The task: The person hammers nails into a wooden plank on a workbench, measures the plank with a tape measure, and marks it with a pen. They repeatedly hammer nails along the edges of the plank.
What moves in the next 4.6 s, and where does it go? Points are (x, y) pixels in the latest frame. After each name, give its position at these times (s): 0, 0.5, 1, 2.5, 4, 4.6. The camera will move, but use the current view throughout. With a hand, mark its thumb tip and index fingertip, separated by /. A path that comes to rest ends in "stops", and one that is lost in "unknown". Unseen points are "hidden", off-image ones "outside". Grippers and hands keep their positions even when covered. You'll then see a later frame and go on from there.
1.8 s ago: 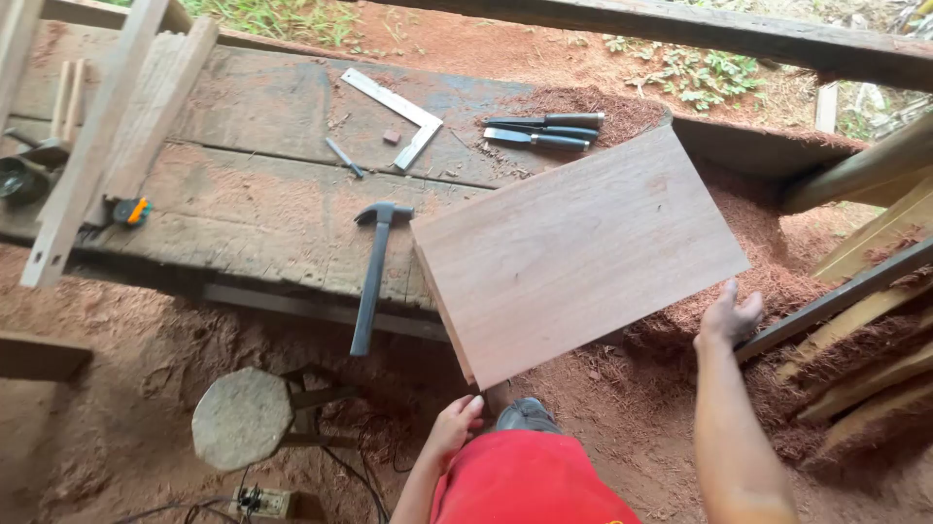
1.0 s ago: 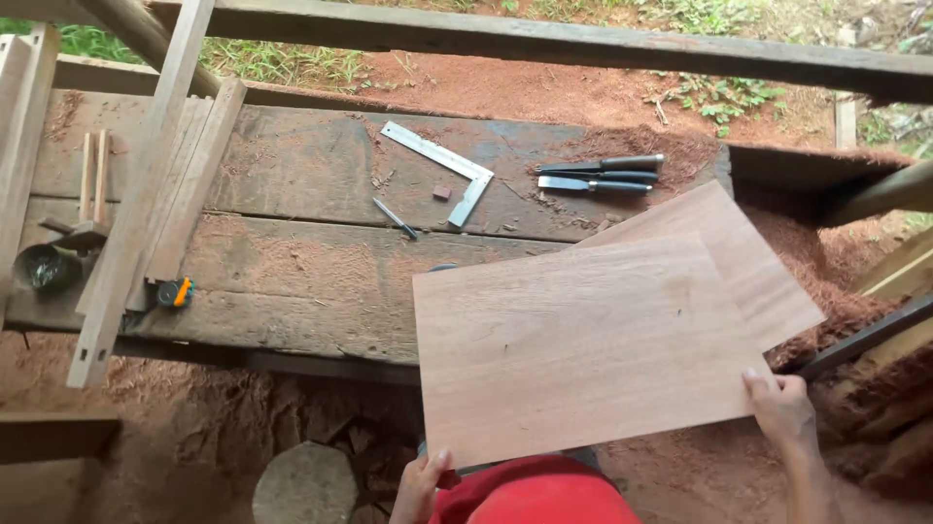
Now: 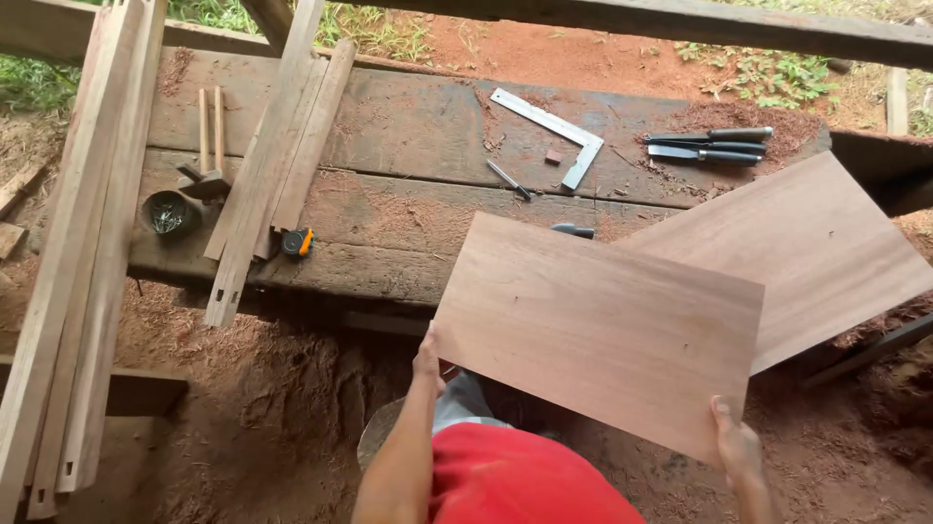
wide wooden plank: (598, 332) (556, 330) (403, 271) (410, 220) (389, 227) (389, 227)
black claw hammer: (571, 231) (571, 231) (571, 231) (567, 276) (570, 286) (573, 293)
left hand: (428, 328)/(447, 334) (410, 296)/(414, 302) (320, 191)/(324, 191) (342, 303)/(340, 296) (207, 229)/(205, 219) (148, 226)/(144, 221)
right hand: (717, 402)/(718, 421) (654, 423)/(669, 426) unknown

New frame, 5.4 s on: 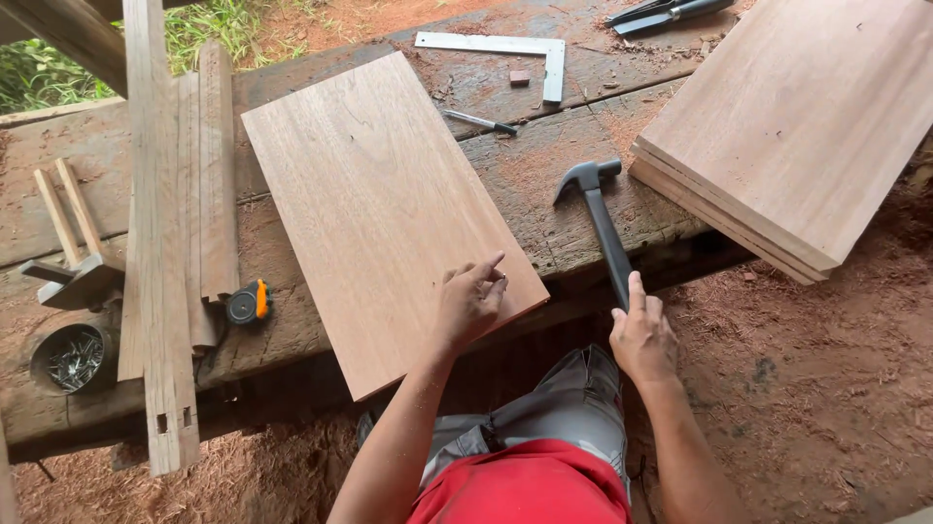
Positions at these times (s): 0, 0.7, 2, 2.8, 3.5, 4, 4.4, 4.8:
wide wooden plank: (386, 215) (386, 215) (386, 215) (368, 219) (339, 204) stops
black claw hammer: (609, 240) (617, 259) (641, 315) (630, 334) (655, 279) (744, 269) (591, 272) (536, 298)
left hand: (503, 283)/(506, 260) (515, 289)/(513, 287) (516, 287)/(517, 283) (466, 320)/(472, 288) (437, 245)/(427, 226) (431, 250)/(425, 225) stops
right hand: (616, 312)/(641, 273) (606, 320)/(612, 302) (647, 380)/(654, 338) (635, 393)/(656, 340) (631, 362)/(655, 295) (644, 344)/(651, 325) (608, 342)/(611, 290) (557, 345)/(556, 299)

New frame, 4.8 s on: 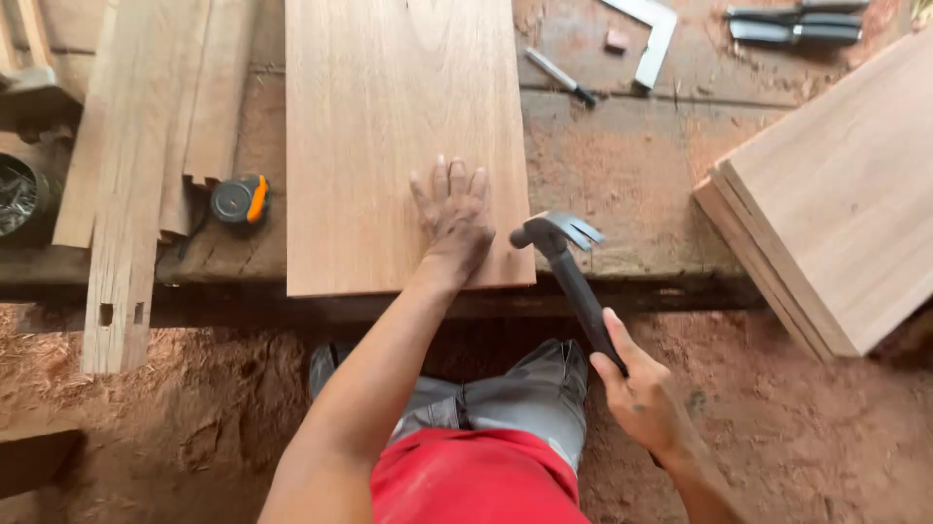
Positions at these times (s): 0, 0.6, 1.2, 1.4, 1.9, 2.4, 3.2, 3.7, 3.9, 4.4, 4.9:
wide wooden plank: (405, 114) (405, 114) (405, 114) (405, 114) (426, 151) (439, 121) (424, 112) (430, 111) (423, 113) (433, 122) (433, 122)
black claw hammer: (580, 294) (617, 289) (661, 265) (672, 245) (682, 262) (682, 262) (682, 262) (682, 262) (682, 262) (702, 289) (709, 226)
left hand: (476, 202)/(477, 169) (473, 194)/(476, 167) (489, 201)/(479, 175) (517, 283)/(506, 230) (497, 284)/(511, 250) (358, 290)/(312, 258) (303, 271)/(291, 259) (316, 281)/(299, 265) (328, 292)/(294, 277) (459, 235)/(444, 218) (478, 271)/(467, 247)
right hand: (598, 354)/(615, 307) (620, 361)/(649, 315) (665, 296)/(688, 265) (650, 277)/(670, 253) (556, 264)/(554, 251) (528, 299)/(535, 265) (514, 303)/(518, 263) (528, 303)/(529, 269) (663, 298)/(684, 286) (741, 374)/(769, 355) (723, 209)/(732, 200)

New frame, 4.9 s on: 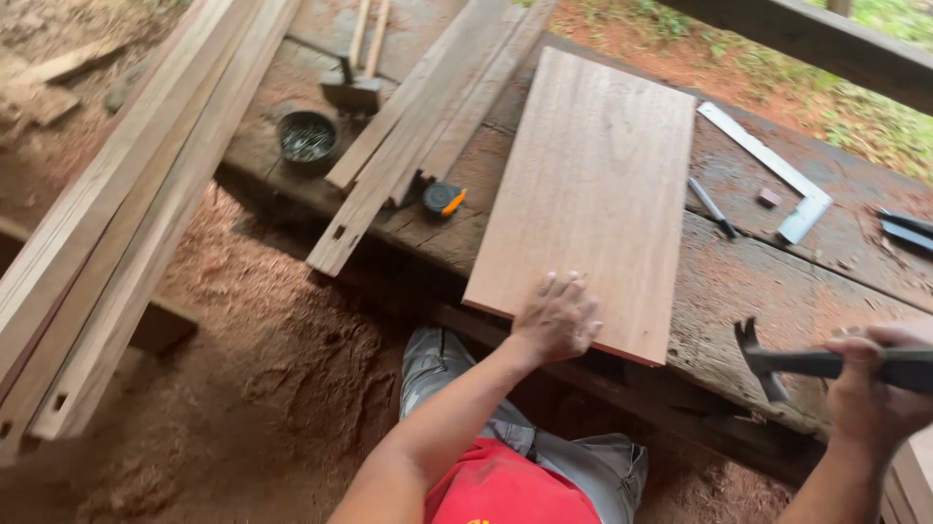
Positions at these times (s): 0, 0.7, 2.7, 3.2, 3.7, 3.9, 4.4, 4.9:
black claw hammer: (831, 364) (685, 272) hidden hidden (697, 447) (687, 439) (702, 469) (758, 384)
left hand: (594, 326)/(590, 303) (643, 232)/(648, 218) (630, 482)/(636, 479) (531, 290)/(531, 282) (706, 305)/(712, 299) (722, 311)/(725, 311) (722, 311)/(718, 304) (722, 312)/(710, 300)
right hand: (853, 346)/(862, 344) (692, 148)/(712, 155) unknown

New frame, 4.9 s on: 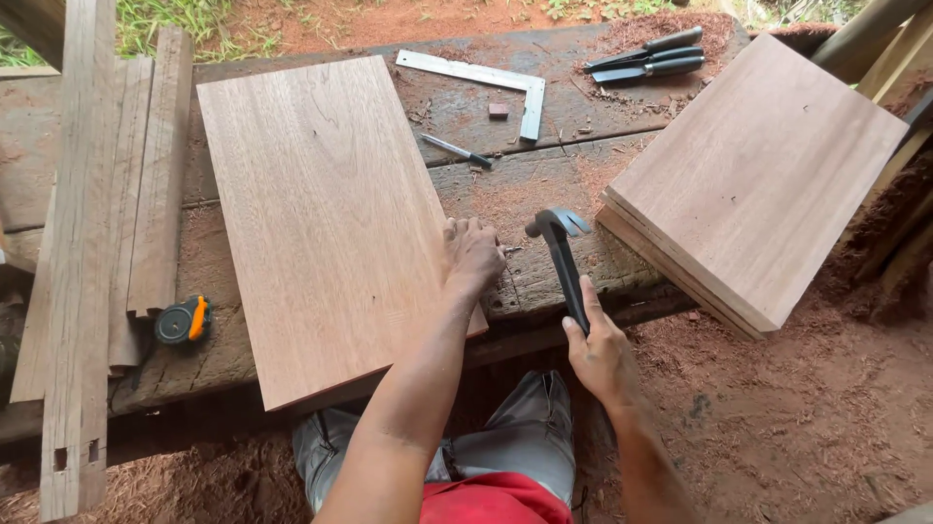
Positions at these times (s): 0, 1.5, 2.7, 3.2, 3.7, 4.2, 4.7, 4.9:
black claw hammer: (570, 284) (572, 293) (585, 259) stops
left hand: (503, 249)/(491, 243) (497, 246)/(497, 244) (307, 348)/(288, 324) unknown
right hand: (568, 322)/(591, 276) (564, 324)/(584, 285) (506, 293)/(506, 279) unknown

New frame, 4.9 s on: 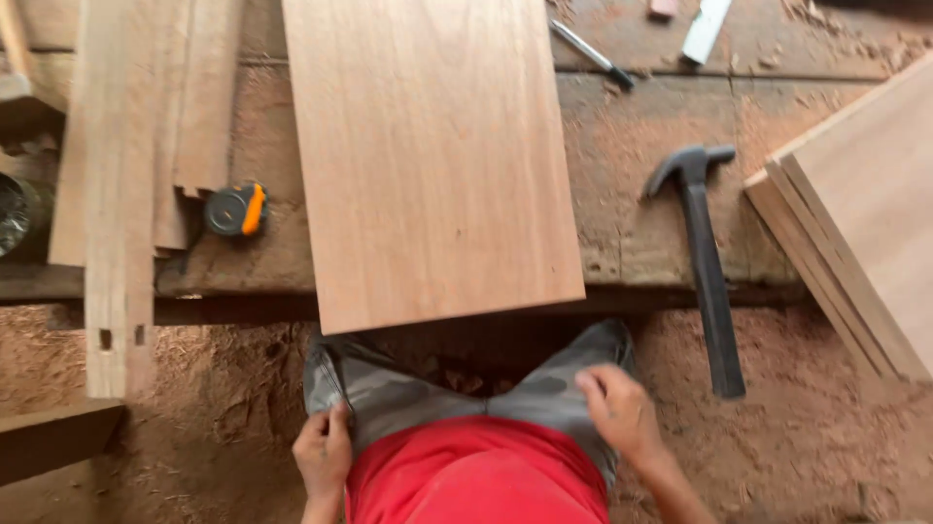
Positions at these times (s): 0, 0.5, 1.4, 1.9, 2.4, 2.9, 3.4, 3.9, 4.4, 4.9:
wide wooden plank: (430, 131) (430, 131) (426, 128) (473, 181) (471, 171) (445, 164) stops
black and orange tape measure: (235, 210) (235, 210) (235, 210) (235, 210) (235, 210) (235, 210) (235, 210) (268, 221) (263, 221) (406, 393)
pen with black cap: (592, 54) (592, 54) (592, 54) (592, 54) (592, 54) (592, 54) (592, 54) (579, 65) (580, 178) (549, 308)
small metal nail: hidden hidden hidden (388, 361) hidden hidden hidden hidden hidden (621, 325)
left hand: (341, 403)/(341, 414) (328, 423)/(327, 420) (314, 291)/(295, 275) (442, 396)/(404, 365) (442, 383)/(401, 345) (461, 416)/(452, 415) (278, 229)/(259, 201) (279, 228)/(258, 199) (271, 217)/(251, 203) (423, 412)/(395, 368)
right hand: (586, 377)/(591, 373) (628, 310)/(632, 308) (540, 303)/(538, 295) (603, 333)/(605, 319) (558, 326)/(570, 315) (485, 386)/(474, 364) (657, 244)/(677, 224) (597, 82)/(598, 64) (571, 201)/(575, 163) (531, 345)/(523, 333)

